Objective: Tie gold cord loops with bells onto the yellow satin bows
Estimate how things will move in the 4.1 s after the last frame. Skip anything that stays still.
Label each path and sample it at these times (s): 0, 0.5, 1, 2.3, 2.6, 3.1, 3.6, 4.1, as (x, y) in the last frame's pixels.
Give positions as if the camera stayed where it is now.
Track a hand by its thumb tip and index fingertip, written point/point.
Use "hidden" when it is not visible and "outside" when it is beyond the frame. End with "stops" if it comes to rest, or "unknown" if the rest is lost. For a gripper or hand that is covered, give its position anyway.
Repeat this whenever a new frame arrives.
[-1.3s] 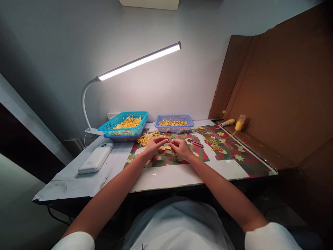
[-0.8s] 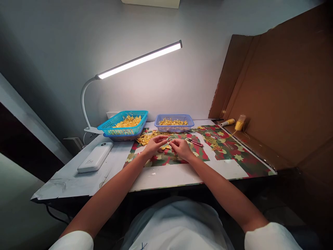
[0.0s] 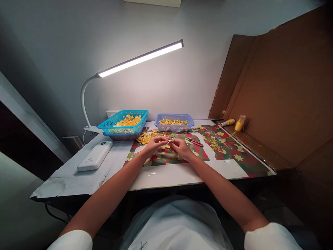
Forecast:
small gold bell: (168, 140) (168, 142) (167, 145) hidden hidden hidden hidden (173, 146)
left hand: (169, 142)/(168, 143) (168, 143)/(168, 145) (168, 144)/(167, 146) (168, 142)/(164, 141) (168, 141)/(166, 140) (170, 145)/(168, 144) (169, 141)/(166, 142) (164, 139)/(159, 140)
right hand: (168, 142)/(170, 147) (167, 145)/(170, 152) (166, 149)/(168, 151) (176, 134)/(175, 135) (173, 139)/(172, 138) (170, 141)/(171, 143) (174, 138)/(174, 141) (179, 135)/(179, 137)

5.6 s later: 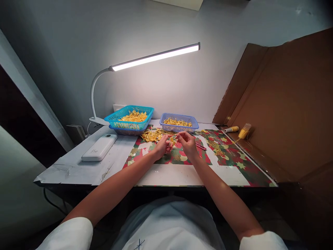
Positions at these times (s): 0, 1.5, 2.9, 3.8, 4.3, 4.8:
yellow satin bow: hidden hidden (174, 151) (173, 144) stops
thin gold cord: (173, 136) (179, 139) (184, 140) (176, 146) stops
small gold bell: (171, 144) (177, 147) (180, 158) (176, 156) stops
left hand: (170, 135)/(172, 137) (178, 149)/(177, 146) (175, 153)/(170, 153) (173, 144)/(171, 145) (173, 142)/(170, 141) (173, 142)/(169, 142)
right hand: (177, 134)/(177, 137) (182, 131)/(182, 134) (185, 135)/(185, 138) (175, 141)/(175, 145) (176, 141)/(175, 144) (174, 143)/(178, 148)

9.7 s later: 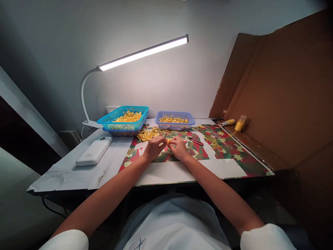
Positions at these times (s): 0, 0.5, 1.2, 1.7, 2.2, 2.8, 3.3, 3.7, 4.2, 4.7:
yellow satin bow: (168, 142) (170, 143) (169, 139) (170, 141) (170, 140) (170, 143) (168, 142) (167, 141) (169, 144) (172, 152)
thin gold cord: (169, 143) (170, 146) (170, 143) (171, 143) (171, 142) (172, 144) (170, 144) (168, 144) (170, 146) (173, 154)
left hand: (166, 142)/(166, 145) (167, 146)/(166, 150) (168, 141)/(164, 141) (169, 142)/(165, 142) (169, 141)/(167, 144) (169, 145)/(169, 144) (167, 141)/(165, 139) (167, 137)/(165, 138) (171, 146)/(168, 145) (174, 155)/(176, 152)
right hand: (168, 144)/(167, 147) (169, 147)/(168, 149) (168, 145)/(169, 141) (168, 142)/(171, 145) (169, 137)/(170, 139) (183, 110)/(185, 115) (188, 123)/(190, 126) (185, 129)/(187, 129) (186, 128)/(188, 129) (183, 131)/(183, 133)

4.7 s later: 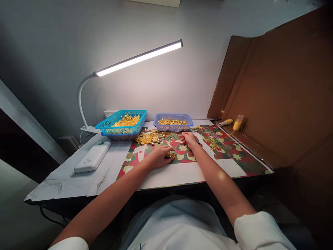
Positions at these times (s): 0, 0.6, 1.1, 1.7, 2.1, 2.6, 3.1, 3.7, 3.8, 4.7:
thin gold cord: hidden hidden hidden hidden hidden (169, 140) (174, 131) (167, 133) stops
left hand: (173, 158)/(176, 155) (176, 161)/(177, 161) (179, 163)/(178, 159) (174, 145)/(173, 145) (163, 139)/(164, 139) (158, 139)/(159, 137) (159, 136)/(159, 133) (164, 135)/(163, 139) (166, 137)/(165, 141) (164, 133)/(168, 141)
right hand: (182, 133)/(182, 135) (177, 136)/(178, 136) (178, 138)/(179, 136) (178, 134)/(178, 135) (179, 136)/(178, 137) (170, 141)/(172, 142) (179, 126)/(177, 126) (172, 135)/(169, 132) (171, 136)/(169, 135) (175, 130)/(174, 138)

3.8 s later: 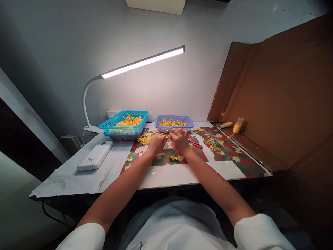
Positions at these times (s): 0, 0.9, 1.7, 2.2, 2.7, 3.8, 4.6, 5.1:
left hand: (167, 138)/(166, 142) (165, 134)/(168, 142) (166, 135)/(169, 141) (164, 131)/(168, 131) (167, 132)/(172, 132) (169, 134)/(169, 135) (169, 135)/(170, 136) (170, 138)/(170, 137)
right hand: (172, 137)/(170, 136) (176, 131)/(175, 139) (173, 136)/(171, 140) (167, 137)/(169, 135) (169, 136)/(171, 135) (172, 134)/(173, 136) (174, 136)/(173, 138) (173, 137)/(171, 140)

